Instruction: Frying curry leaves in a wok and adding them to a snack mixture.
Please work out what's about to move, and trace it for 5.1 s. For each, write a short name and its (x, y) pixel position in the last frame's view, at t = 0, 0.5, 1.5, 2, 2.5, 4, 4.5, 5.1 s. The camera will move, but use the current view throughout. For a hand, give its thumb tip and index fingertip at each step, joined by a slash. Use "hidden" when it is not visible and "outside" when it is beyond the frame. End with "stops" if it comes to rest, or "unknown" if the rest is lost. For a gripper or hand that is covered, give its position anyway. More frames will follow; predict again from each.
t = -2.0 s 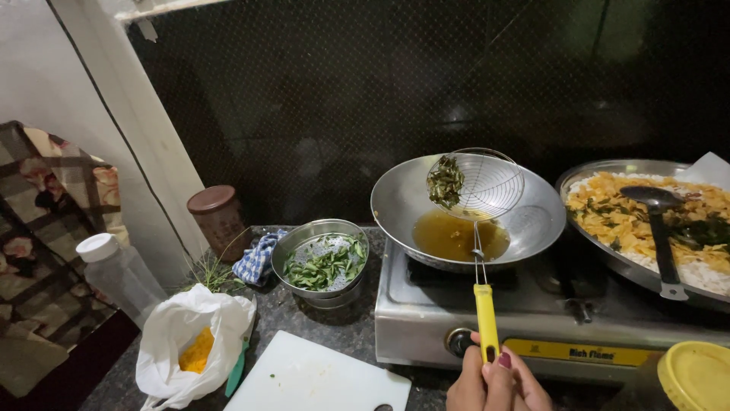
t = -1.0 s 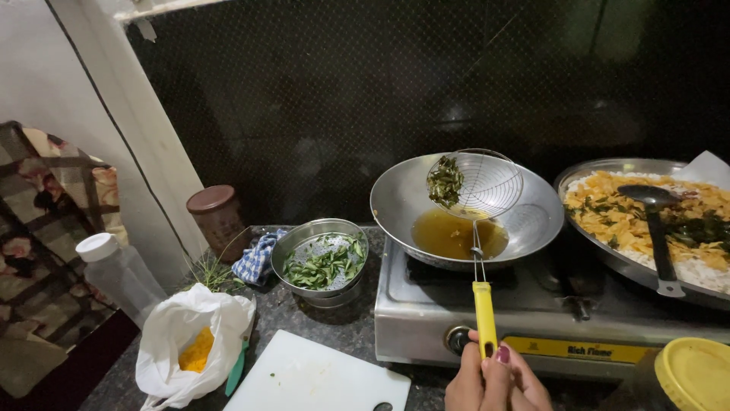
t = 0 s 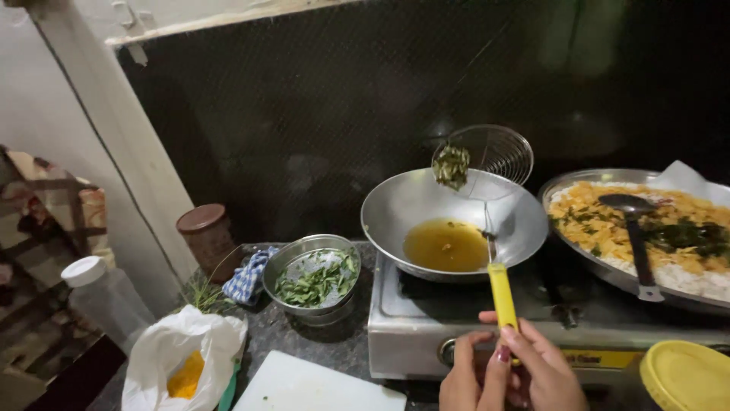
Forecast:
wire skimmer with yellow handle: (488, 223) (660, 199) outside hidden hidden (445, 385) (352, 393) (347, 392)
clump of fried curry leaves: (452, 167) (583, 148) (668, 235) stops
left hand: (497, 353)/(492, 337) (598, 278)/(596, 268) (628, 250)/(633, 252) (611, 238)/(615, 237) (428, 187)/(440, 177) (270, 270)/(276, 269) (321, 292)/(328, 293) (341, 304)/(351, 304)
right hand: (510, 330)/(487, 320) outside/(717, 311) outside unknown

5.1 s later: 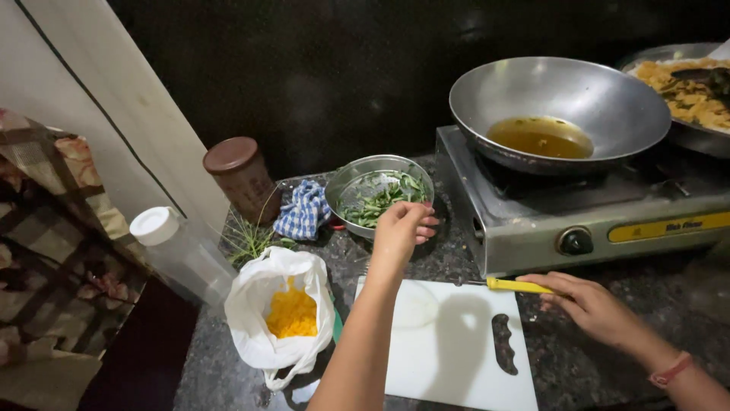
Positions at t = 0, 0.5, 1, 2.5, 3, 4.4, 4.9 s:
wire skimmer with yellow handle: (459, 283) (441, 299) (395, 283) stops
handful of fresh green curry leaves: (383, 201) (383, 201) (383, 201) (383, 201) (383, 201) (383, 201) (353, 188)
round steel colander: (380, 194) (380, 194) (380, 194) (380, 194) (380, 194) (380, 194) (360, 175)
left hand: (423, 208)/(429, 208) (433, 219)/(438, 219) (504, 231)/(507, 235) (584, 256)/(576, 256) (583, 255)/(577, 255) (360, 207)/(350, 200) (351, 227)/(332, 216)
right hand: (548, 298)/(522, 276) (551, 317)/(515, 288) (559, 241)/(569, 234) (582, 256)/(580, 232) (583, 248)/(582, 234) (396, 204)/(400, 192) (370, 192)/(383, 186)

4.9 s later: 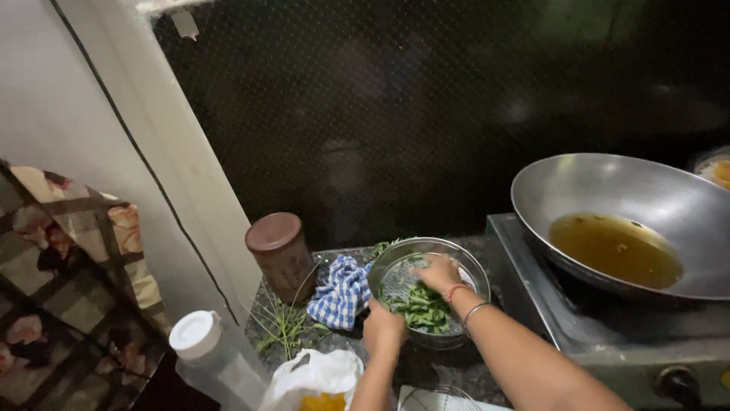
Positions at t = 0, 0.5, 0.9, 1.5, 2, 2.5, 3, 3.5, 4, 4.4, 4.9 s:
handful of fresh green curry leaves: (422, 306) (440, 310) (451, 309) (445, 310) (446, 286) (454, 278) (444, 268) (442, 278) (452, 283) (453, 289) (451, 276)
left hand: (394, 316)/(370, 298) (399, 314)/(369, 295) (398, 317)/(370, 292) (397, 319)/(367, 293) (397, 323)/(368, 295) (399, 323)/(369, 296) (403, 314)/(366, 293) (441, 299)/(428, 281) (441, 296)/(436, 289) (445, 295)/(441, 289) (399, 302)/(381, 294)
right hand: (413, 270)/(427, 262) (422, 313)/(420, 303) (436, 325)/(437, 313) (419, 318)/(431, 325) (432, 268)/(433, 276) (437, 242)/(442, 270) (424, 230)/(432, 253) (425, 244)/(429, 271) (438, 251)/(430, 272) (440, 262)/(441, 280) (434, 252)/(439, 273)

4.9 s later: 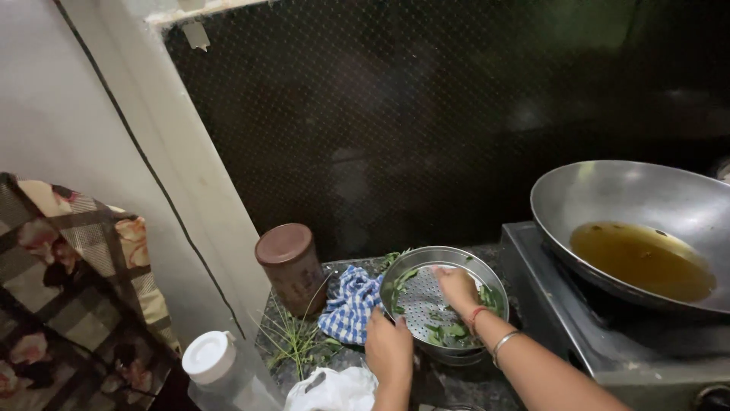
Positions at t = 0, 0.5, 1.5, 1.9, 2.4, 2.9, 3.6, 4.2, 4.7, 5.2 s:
handful of fresh green curry leaves: (454, 289) (427, 281) (455, 296) (457, 287) (447, 326) (427, 330) (448, 317) (471, 292) (467, 293) (469, 325)
left hand: (402, 317)/(382, 308) (398, 329)/(388, 321) (398, 324)/(391, 323) (398, 322)/(387, 321) (397, 320)/(377, 314) (394, 320)/(377, 309) (401, 321)/(379, 310) (395, 323)/(371, 307) stops
right hand: (436, 265)/(441, 286) (418, 268)/(423, 274) (442, 282)/(442, 285) (445, 279)/(446, 279) (450, 311)/(455, 299) (407, 326)/(404, 329) (427, 301)/(431, 309) (458, 287)/(456, 292) (447, 285)/(458, 290) (450, 327)/(457, 325)

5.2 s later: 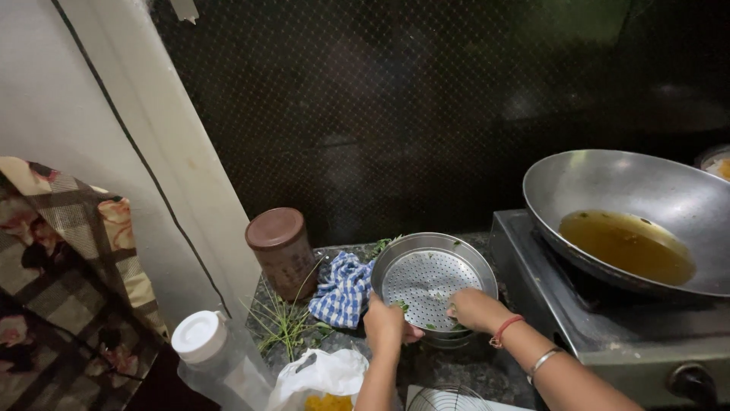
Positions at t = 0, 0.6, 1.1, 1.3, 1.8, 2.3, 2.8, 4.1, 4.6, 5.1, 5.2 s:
handful of fresh green curry leaves: (465, 311) (438, 308) (416, 294) (413, 296) (464, 280) (454, 312) (431, 307) (470, 277) (452, 247) stops
left hand: (394, 307)/(372, 293) (395, 306)/(370, 294) (395, 308)/(371, 295) (397, 302)/(373, 296) (393, 313)/(371, 294) (395, 309)/(370, 295) (396, 312)/(373, 297) (395, 301)/(372, 291) (428, 267)/(434, 268) (443, 257)/(441, 251) (447, 260)/(446, 252)
right hand: (447, 312)/(454, 310) (416, 307)/(428, 315) (397, 289)/(409, 291) (394, 302)/(402, 297) (460, 280)/(459, 279) (449, 318)/(448, 314) (421, 300)/(421, 299) (454, 249)/(457, 271) (438, 210)/(447, 232) (441, 205)/(447, 226) (443, 207)/(449, 227)

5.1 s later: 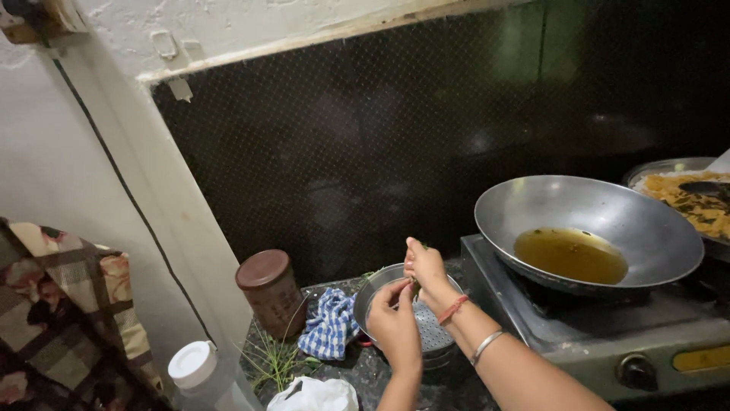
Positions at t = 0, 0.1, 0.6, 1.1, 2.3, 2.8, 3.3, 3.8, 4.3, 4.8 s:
handful of fresh green curry leaves: (421, 271) (421, 271) (425, 277) (421, 269) (418, 287) (424, 284) (426, 285) (429, 281) (428, 270) (411, 284)
left hand: (408, 286)/(407, 281) (411, 288)/(410, 281) (415, 291)/(414, 269) (403, 291)/(401, 280) (403, 288)/(398, 295) (417, 295)/(411, 284) (422, 291)/(419, 284) (413, 296)/(412, 276) (392, 301)/(395, 290) (404, 291)/(390, 284)
right hand: (409, 238)/(417, 257) (412, 240)/(418, 257) (408, 254)/(418, 266) (413, 236)/(422, 253) (409, 254)/(415, 271) (414, 257)/(420, 274) (414, 261)/(421, 276) (419, 255)/(425, 268) (421, 245)/(425, 262) (399, 264)/(406, 281)

